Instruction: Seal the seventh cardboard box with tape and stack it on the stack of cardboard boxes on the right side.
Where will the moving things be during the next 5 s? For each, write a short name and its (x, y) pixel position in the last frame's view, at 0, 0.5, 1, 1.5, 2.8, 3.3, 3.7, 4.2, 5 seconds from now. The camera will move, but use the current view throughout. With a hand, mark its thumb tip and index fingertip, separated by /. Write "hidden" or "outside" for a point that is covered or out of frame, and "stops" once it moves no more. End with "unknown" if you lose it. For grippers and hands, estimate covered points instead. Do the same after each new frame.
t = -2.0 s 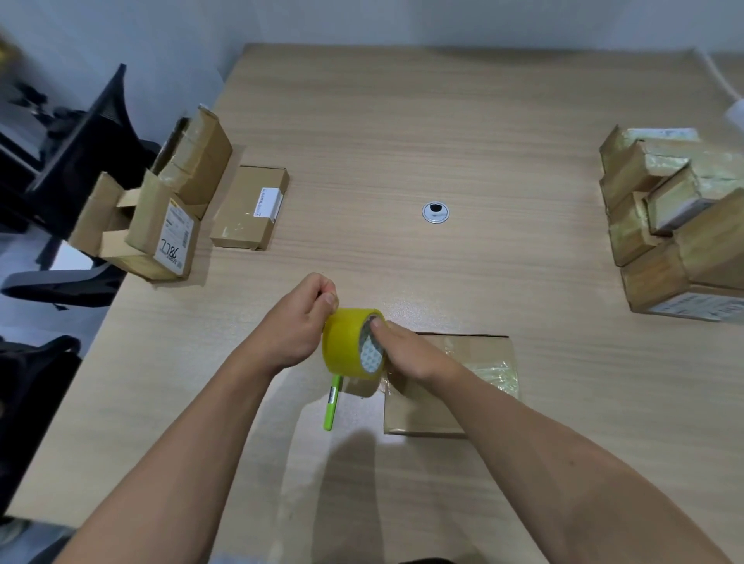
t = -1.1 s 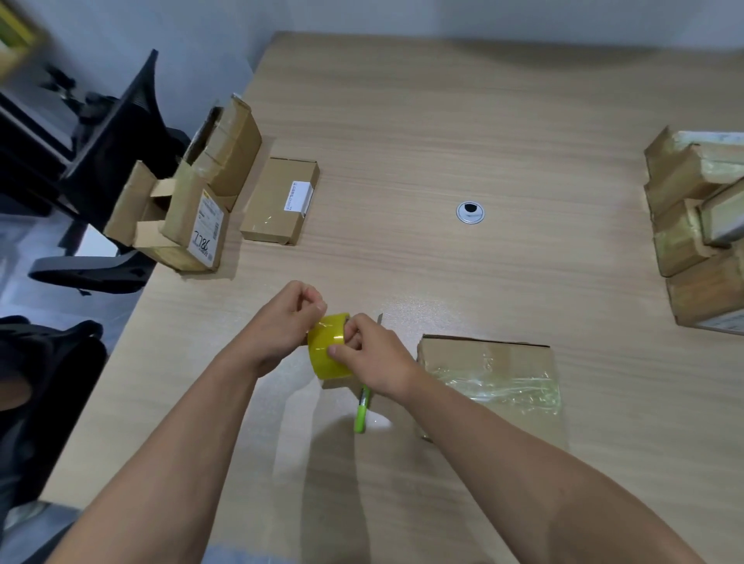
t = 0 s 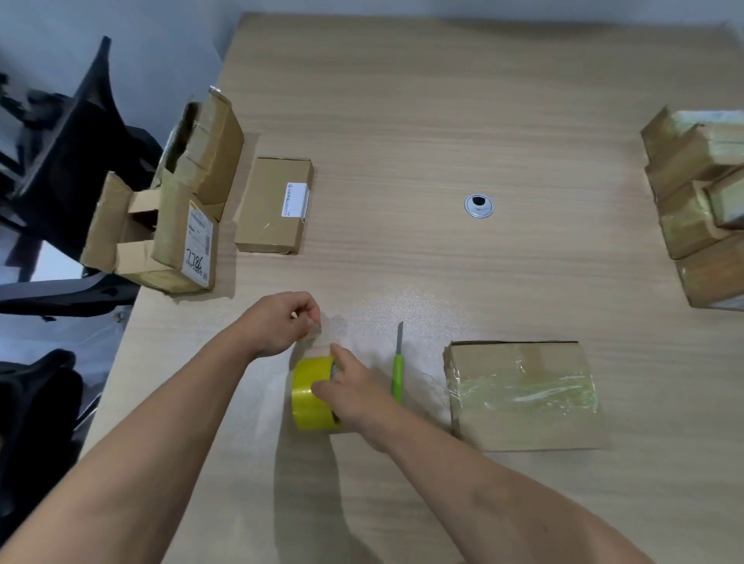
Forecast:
flat taped cardboard box with large shipping label: (523, 395) (523, 395) (523, 395) (523, 395) (524, 396) (541, 388) (551, 389) (538, 373) (540, 375)
left hand: (303, 320)/(313, 325) (323, 329)/(330, 331) (324, 327)/(308, 319) (355, 288)/(360, 290) (467, 392)/(478, 381) (467, 380)/(473, 364) (485, 371)/(496, 372) (483, 357)/(480, 342) (505, 352)/(481, 360)
right hand: (313, 379)/(328, 341) (323, 357)/(344, 339) (332, 346)/(349, 332) (395, 350)/(387, 353) (578, 381)/(569, 370) (602, 376)/(597, 371) (606, 370)/(598, 366) (577, 362)/(590, 333) (559, 356)/(602, 335)

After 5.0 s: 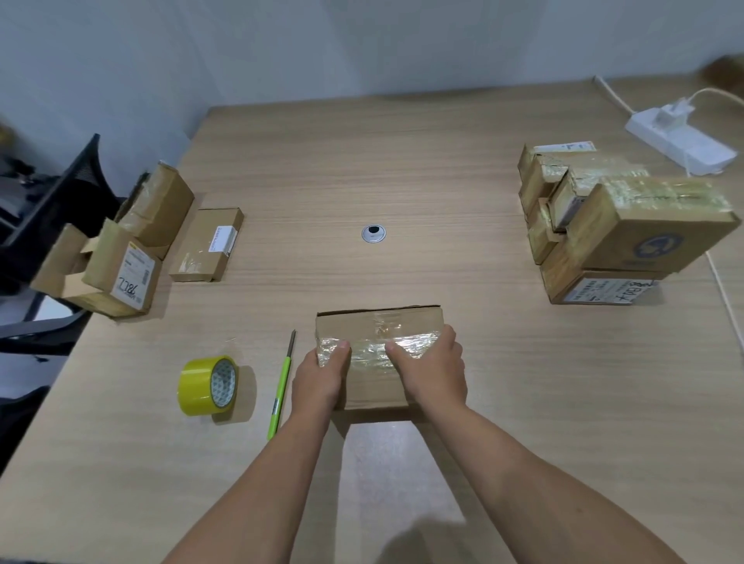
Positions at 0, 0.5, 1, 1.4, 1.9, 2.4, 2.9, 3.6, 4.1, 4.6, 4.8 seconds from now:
flat taped cardboard box with large shipping label: (380, 358) (374, 357) (378, 349) (373, 349) (375, 358) (379, 353) (381, 347) (375, 348) (364, 341) (378, 334) (368, 336)
left hand: (346, 339)/(337, 351) (318, 352)/(329, 347) (348, 350)/(336, 335) (325, 359)/(331, 338) (327, 337)/(320, 345) (320, 331)/(322, 345) (354, 341)/(339, 331) (323, 347)/(331, 333) (311, 351)/(302, 337) (332, 330)/(329, 325) (345, 313)/(355, 306)
right hand: (390, 340)/(444, 325) (427, 337)/(425, 318) (393, 351)/(441, 313) (411, 343)/(438, 305) (394, 339)/(427, 332) (418, 329)/(440, 317) (383, 341)/(453, 312) (416, 333)/(443, 304) (415, 317)/(428, 301) (384, 315)/(396, 293) (364, 306)/(372, 295)

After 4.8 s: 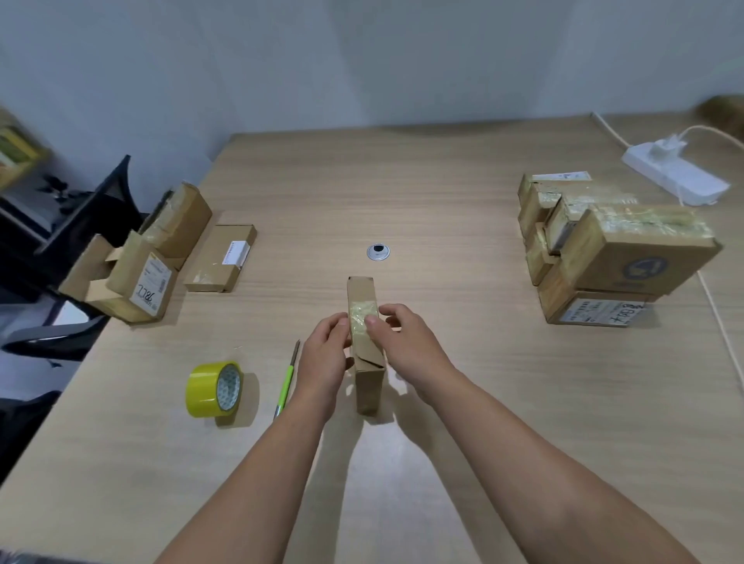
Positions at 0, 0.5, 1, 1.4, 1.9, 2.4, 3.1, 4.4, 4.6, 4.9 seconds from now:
flat taped cardboard box with large shipping label: (366, 344) (350, 345) (346, 343) (346, 342) (340, 340) (346, 334) stops
left hand: (346, 322)/(356, 316) (338, 318)/(351, 319) (328, 313)/(320, 342) (337, 304)/(320, 333) (340, 301)/(329, 326) (301, 308)/(312, 310) (328, 322)/(294, 308) (327, 328)/(300, 315) (317, 328)/(302, 312) (300, 328)/(295, 312)
right hand: (363, 315)/(372, 306) (355, 313)/(354, 317) (370, 314)/(362, 335) (358, 308)/(359, 327) (363, 315)/(354, 320) (380, 321)/(415, 319) (356, 326)/(421, 302) (354, 327)/(414, 307) (375, 326)/(413, 305) (393, 326)/(410, 304)

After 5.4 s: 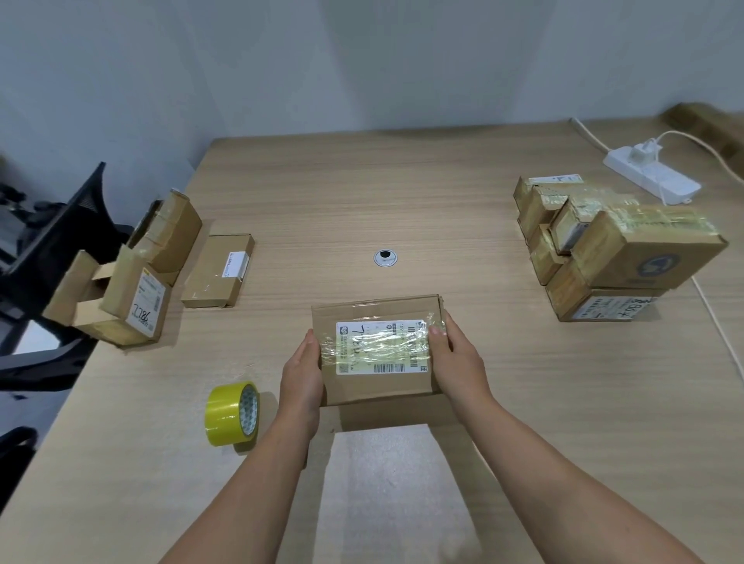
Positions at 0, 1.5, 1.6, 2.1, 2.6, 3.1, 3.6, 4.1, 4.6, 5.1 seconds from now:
flat taped cardboard box with large shipping label: (379, 350) (380, 351) (380, 351) (369, 349) (380, 324) (379, 344) stops
left hand: (318, 333)/(321, 331) (330, 337)/(317, 329) (323, 336)/(319, 330) (304, 346)/(311, 337) (350, 327)/(341, 309) (370, 303)/(376, 328) (367, 331)/(377, 354) (362, 326)/(372, 346) (364, 326)/(375, 349) (371, 336)/(378, 354)
right hand: (433, 325)/(444, 306) (419, 328)/(440, 314) (427, 328)/(440, 315) (427, 322)/(423, 314) (422, 303)/(406, 304) (387, 311)/(378, 308) (388, 318)/(374, 324) (386, 326)/(373, 313) (380, 330)/(373, 316) (376, 330)/(382, 320)

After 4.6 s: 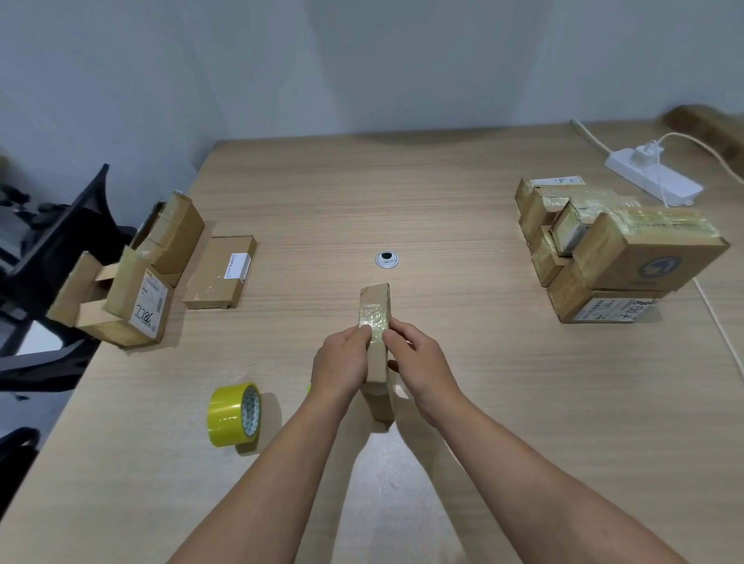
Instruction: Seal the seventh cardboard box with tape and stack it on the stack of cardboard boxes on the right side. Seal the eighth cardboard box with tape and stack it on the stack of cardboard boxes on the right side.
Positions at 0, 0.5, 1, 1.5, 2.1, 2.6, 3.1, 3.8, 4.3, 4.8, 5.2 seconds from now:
flat taped cardboard box with large shipping label: (377, 349) (378, 349) (394, 350) (403, 371) (474, 380) (555, 381) (589, 363) (594, 360) (617, 358) stops
left hand: (366, 328)/(377, 350) (372, 337)/(380, 355) (373, 333)/(396, 328) (357, 365)/(375, 383) (443, 371)/(456, 382) (551, 361)/(543, 372) (598, 336)/(587, 345) (592, 338)/(562, 338) (503, 385)/(513, 395) (376, 401)/(385, 414) (283, 336)/(281, 335)
right hand: (382, 332)/(375, 317) (378, 332)/(384, 321) (395, 321)/(386, 320) (456, 350)/(432, 335) (575, 361)/(575, 385) (675, 374)/(652, 377) (702, 352)/(681, 356) (679, 345)/(665, 336) (566, 377)/(552, 383) (426, 388)/(415, 396) (326, 352)/(318, 357)

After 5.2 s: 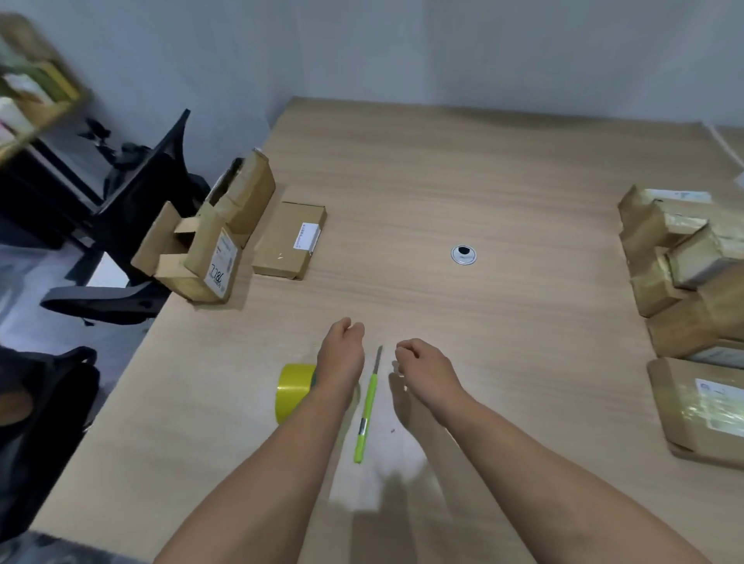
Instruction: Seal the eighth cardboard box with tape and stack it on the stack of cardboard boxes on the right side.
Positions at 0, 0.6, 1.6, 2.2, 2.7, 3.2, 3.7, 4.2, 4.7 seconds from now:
slim cardboard box with small white label: (289, 240) (289, 240) (314, 256) (374, 282) (439, 365) (441, 433) (439, 463) stops
left hand: (358, 325)/(352, 321) (261, 270)/(254, 266) (277, 271)/(281, 266) (327, 304)/(335, 300) (409, 401)/(408, 396) (417, 363)/(416, 357) (434, 372)/(439, 382) (426, 376)/(429, 370) (339, 330)/(333, 318)
right hand: (402, 351)/(391, 354) (317, 292)/(318, 291) (321, 291)/(319, 287) (385, 326)/(386, 323) (459, 401)/(462, 406) (484, 464)/(480, 461) (476, 395)/(472, 374) (466, 386)/(456, 384) (463, 382)/(457, 371)

